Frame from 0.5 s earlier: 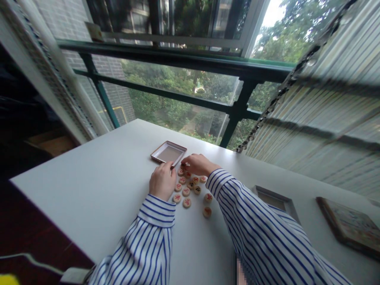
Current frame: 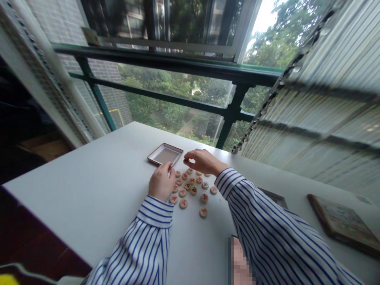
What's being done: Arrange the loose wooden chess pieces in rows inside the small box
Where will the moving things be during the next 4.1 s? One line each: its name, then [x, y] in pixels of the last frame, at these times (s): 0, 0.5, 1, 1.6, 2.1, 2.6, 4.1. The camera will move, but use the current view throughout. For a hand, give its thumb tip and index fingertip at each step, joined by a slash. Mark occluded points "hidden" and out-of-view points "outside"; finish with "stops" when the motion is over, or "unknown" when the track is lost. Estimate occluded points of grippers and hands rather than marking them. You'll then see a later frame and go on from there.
round wooden chess piece with dark character: [186, 161] [202, 166] [230, 186] [265, 205] [282, 206] [281, 210] [287, 210]
left hand: [173, 169]/[174, 163] [194, 170]/[193, 166] [223, 183]/[221, 177] [253, 199]/[252, 195] [273, 202]/[269, 199] [272, 209]/[268, 203] [253, 209]/[251, 202]
right hand: [186, 162]/[186, 161] [201, 168]/[199, 163] [226, 189]/[223, 181] [255, 207]/[251, 196] [270, 210]/[266, 199] [271, 214]/[269, 206] [280, 214]/[273, 204]

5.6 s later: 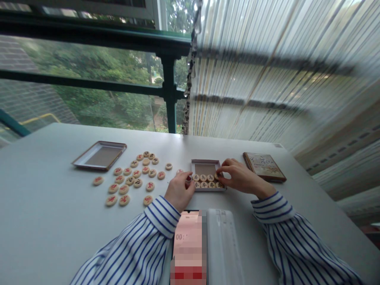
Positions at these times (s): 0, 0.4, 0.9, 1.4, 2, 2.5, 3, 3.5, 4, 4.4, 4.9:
left hand: [193, 181]/[194, 174] [193, 181]/[194, 174] [192, 181]/[194, 173] [193, 181]/[194, 174] [192, 181]/[194, 174] [193, 181]/[194, 174] [193, 181]/[194, 174] [192, 178]/[192, 173] [180, 170]/[181, 167] [150, 170]/[152, 163] [153, 175]/[155, 169]
right hand: [219, 178]/[215, 175] [219, 179]/[215, 174] [220, 178]/[217, 177] [220, 178]/[217, 176] [221, 182]/[218, 182] [220, 184]/[217, 186] [221, 181]/[217, 183] [224, 164]/[221, 164] [221, 167]/[215, 165] [194, 169]/[188, 164] [174, 177]/[167, 171]

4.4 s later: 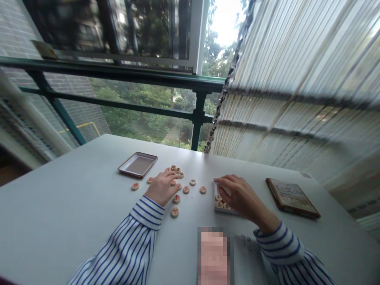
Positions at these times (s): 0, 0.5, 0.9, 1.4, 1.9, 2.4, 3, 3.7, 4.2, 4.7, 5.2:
round wooden chess piece with dark character: [178, 186] [178, 186] [178, 184] [189, 184] [216, 188] [226, 193] [224, 197] [222, 191] [223, 192] [223, 196] [221, 192]
left hand: [178, 184]/[179, 177] [179, 189]/[180, 183] [179, 187]/[180, 182] [191, 188]/[189, 181] [218, 193]/[215, 185] [226, 197]/[223, 191] [221, 194]/[219, 191] [222, 191]/[218, 188] [222, 193]/[219, 190] [221, 193]/[219, 191] [219, 191]/[218, 188]
right hand: [220, 189]/[214, 183] [200, 194]/[194, 188] [201, 193]/[195, 187] [210, 189]/[205, 183] [229, 189]/[224, 188] [231, 194]/[228, 193] [228, 194]/[223, 194] [227, 192]/[222, 191] [226, 193]/[221, 191] [226, 194]/[219, 192] [225, 197]/[219, 190]

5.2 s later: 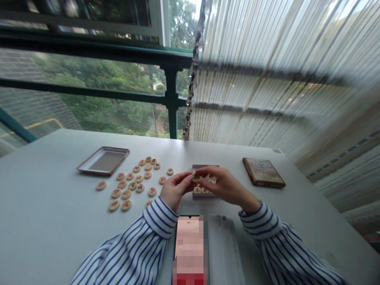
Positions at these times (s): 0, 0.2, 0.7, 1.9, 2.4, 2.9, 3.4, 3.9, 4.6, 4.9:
round wooden chess piece with dark character: [196, 177] [197, 177] [203, 173] [217, 174] [216, 175] stops
left hand: [194, 176]/[194, 173] [195, 177]/[194, 175] [194, 177]/[192, 176] [196, 193]/[198, 179] stops
right hand: [199, 181]/[193, 175] [198, 182]/[194, 175] [205, 179]/[201, 172] [216, 175]/[215, 172] [216, 176]/[216, 174] [218, 176]/[215, 173] stops

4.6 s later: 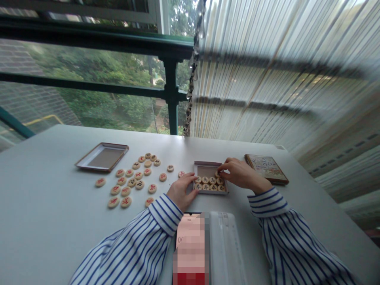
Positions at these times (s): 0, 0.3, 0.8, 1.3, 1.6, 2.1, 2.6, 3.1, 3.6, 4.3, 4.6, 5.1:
round wooden chess piece with dark character: [140, 184] [140, 184] [140, 184] [140, 184] [140, 184] [140, 184] [140, 184] [143, 184] [143, 184] [144, 175] [154, 171] [184, 156]
left hand: [196, 189]/[198, 178] [196, 190]/[198, 178] [196, 189]/[199, 178] [198, 186]/[198, 177] [195, 183]/[196, 177] [180, 173]/[180, 168] [137, 177]/[137, 169] [142, 188]/[144, 177] [143, 186]/[144, 178] [147, 180]/[148, 172] [158, 177]/[156, 168] [189, 161]/[186, 153]
right hand: [221, 174]/[217, 173] [221, 173]/[217, 173] [222, 173]/[218, 171] [223, 160]/[220, 159] [221, 160]/[217, 159] [215, 165]/[210, 162] [196, 174]/[190, 170] [168, 187]/[163, 183] [169, 189]/[164, 183] [181, 177]/[175, 170] [191, 171]/[185, 164] [205, 160]/[198, 154]

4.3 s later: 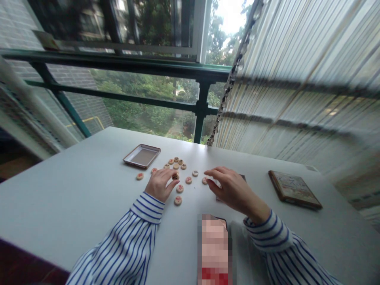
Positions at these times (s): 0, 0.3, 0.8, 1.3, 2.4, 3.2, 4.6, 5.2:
round wooden chess piece with dark character: [176, 176] [185, 174] [213, 164] [229, 165] [230, 168] [229, 163] stops
left hand: [178, 180]/[178, 174] [188, 179]/[187, 171] [218, 169]/[214, 161] [232, 170]/[230, 163] [230, 165]/[230, 165] [230, 162]/[229, 162] stops
right hand: [210, 181]/[204, 175] [220, 177]/[214, 171] [234, 169]/[227, 164] [240, 164]/[234, 163] [234, 167]/[229, 166] [232, 167]/[228, 161] [233, 165]/[227, 159] [230, 168]/[226, 162]

